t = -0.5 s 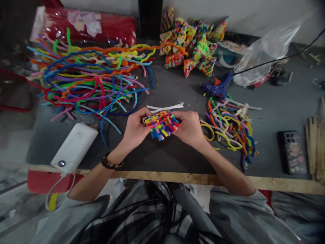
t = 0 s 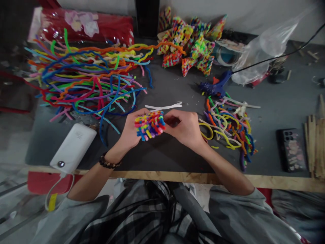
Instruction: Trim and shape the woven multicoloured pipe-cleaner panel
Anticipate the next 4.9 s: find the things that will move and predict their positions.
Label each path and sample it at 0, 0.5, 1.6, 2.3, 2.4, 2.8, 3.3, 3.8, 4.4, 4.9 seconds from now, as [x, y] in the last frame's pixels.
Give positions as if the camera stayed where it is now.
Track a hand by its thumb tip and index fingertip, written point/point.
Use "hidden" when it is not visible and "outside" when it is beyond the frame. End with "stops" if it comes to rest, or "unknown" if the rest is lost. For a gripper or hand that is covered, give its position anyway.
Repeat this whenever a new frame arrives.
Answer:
woven multicoloured pipe-cleaner panel: [151, 125] [147, 110] [159, 125] [161, 114] [169, 121] [148, 110] [144, 112] [141, 123] [142, 128] [145, 121]
left hand: [162, 124]/[152, 122] [159, 120]/[156, 117] [164, 129]/[158, 123] [159, 121]/[153, 116] [159, 121]/[156, 116] [156, 116]/[152, 111] [159, 120]/[150, 113] [159, 123]/[151, 119] [158, 124]/[153, 121] [159, 123]/[155, 119]
right hand: [162, 124]/[164, 125] [163, 120]/[161, 120] [163, 124]/[165, 125] [165, 122]/[167, 125] [165, 123]/[168, 127] [161, 121]/[160, 117] [158, 124]/[159, 118] [158, 127]/[158, 123] [159, 126]/[160, 125] [158, 125]/[161, 122]

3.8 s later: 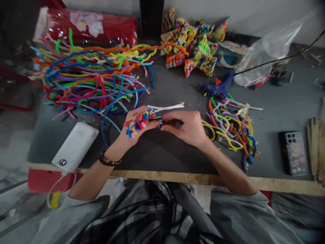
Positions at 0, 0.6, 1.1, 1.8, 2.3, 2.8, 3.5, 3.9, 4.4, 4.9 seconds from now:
woven multicoloured pipe-cleaner panel: [144, 122] [145, 127] [148, 121] [147, 115] [155, 123] [162, 125] [151, 114] [150, 114] [150, 113] [149, 120]
left hand: [161, 123]/[154, 119] [161, 124]/[156, 120] [162, 123]/[158, 118] [162, 121]/[158, 118] [163, 129]/[159, 125] [166, 136]/[163, 128] [163, 130]/[159, 124] [162, 129]/[158, 124] [164, 125]/[159, 120] [164, 127]/[161, 112]
right hand: [160, 127]/[161, 122] [161, 126]/[162, 125] [161, 125]/[164, 122] [165, 123]/[163, 124] [165, 128]/[167, 126] [165, 131]/[174, 127] [163, 132]/[161, 129] [164, 128]/[162, 127] [165, 124]/[166, 122] [166, 126]/[164, 125]

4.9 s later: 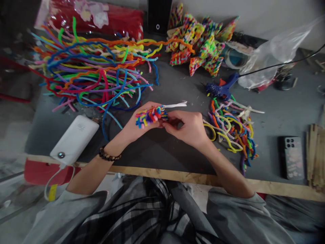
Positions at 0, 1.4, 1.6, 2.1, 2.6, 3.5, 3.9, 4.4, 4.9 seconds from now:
woven multicoloured pipe-cleaner panel: [151, 117] [155, 101] [149, 98] [149, 102] [152, 108] [155, 111] [156, 114] [160, 112] [148, 102]
left hand: [166, 125]/[164, 109] [163, 114]/[158, 109] [162, 113]/[156, 106] [166, 120]/[160, 113] [166, 120]/[160, 114] [160, 116]/[157, 114] [162, 119]/[158, 121] [162, 117]/[157, 118] [159, 108]/[154, 116]
right hand: [167, 123]/[165, 123] [164, 121]/[166, 118] [165, 119]/[168, 110] [164, 122]/[165, 116] [166, 119]/[167, 118] [162, 121]/[163, 123] [165, 120]/[168, 126] [165, 116]/[164, 122] [165, 117]/[164, 117]

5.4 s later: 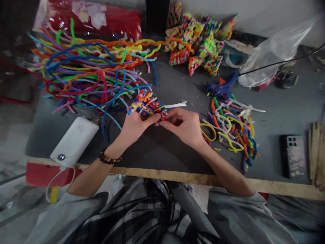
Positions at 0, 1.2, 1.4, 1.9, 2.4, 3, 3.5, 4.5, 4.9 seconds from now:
woven multicoloured pipe-cleaner panel: [148, 105] [147, 104] [147, 104] [149, 115] [153, 115] [153, 111] [151, 107] [154, 111] [157, 117]
left hand: [161, 115]/[156, 114] [165, 117]/[160, 116] [166, 119]/[160, 116] [163, 119]/[158, 116] [165, 119]/[160, 115] [161, 113]/[157, 118] [162, 115]/[158, 115] [164, 120]/[160, 119] [166, 123]/[163, 117]

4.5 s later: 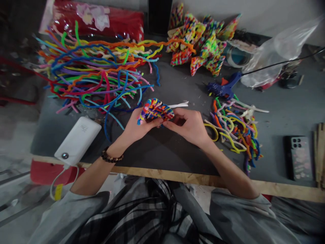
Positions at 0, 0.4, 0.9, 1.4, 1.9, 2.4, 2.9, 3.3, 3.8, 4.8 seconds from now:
woven multicoloured pipe-cleaner panel: [156, 111] [158, 117] [148, 111] [152, 115] [153, 117] [148, 111] [153, 118] [152, 116] [148, 113] [153, 117]
left hand: [166, 120]/[161, 119] [168, 123]/[164, 117] [165, 119]/[161, 119] [166, 121]/[164, 117] [166, 125]/[165, 118] [166, 121]/[164, 117] [167, 125]/[165, 119] [166, 125]/[165, 118] [164, 124]/[163, 123] [165, 128]/[163, 125]

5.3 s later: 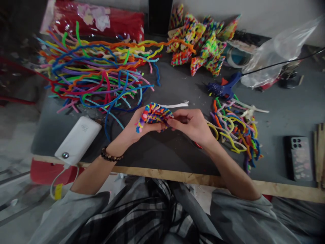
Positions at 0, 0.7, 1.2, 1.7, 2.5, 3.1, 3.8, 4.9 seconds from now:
woven multicoloured pipe-cleaner panel: [154, 115] [156, 125] [163, 119] [167, 138] [163, 131] [164, 134] stops
left hand: [168, 127]/[164, 118] [170, 129]/[156, 120] [167, 134]/[170, 117] [171, 130]/[175, 118] [168, 117]/[166, 115] [169, 120]/[167, 117] [167, 120]/[166, 116] [166, 117]/[165, 114]
right hand: [167, 121]/[169, 124] [167, 124]/[168, 126] [174, 121]/[177, 124] [172, 122]/[171, 120] [172, 114]/[170, 111] [172, 115]/[168, 113] [172, 116]/[166, 115] [171, 117]/[170, 116]

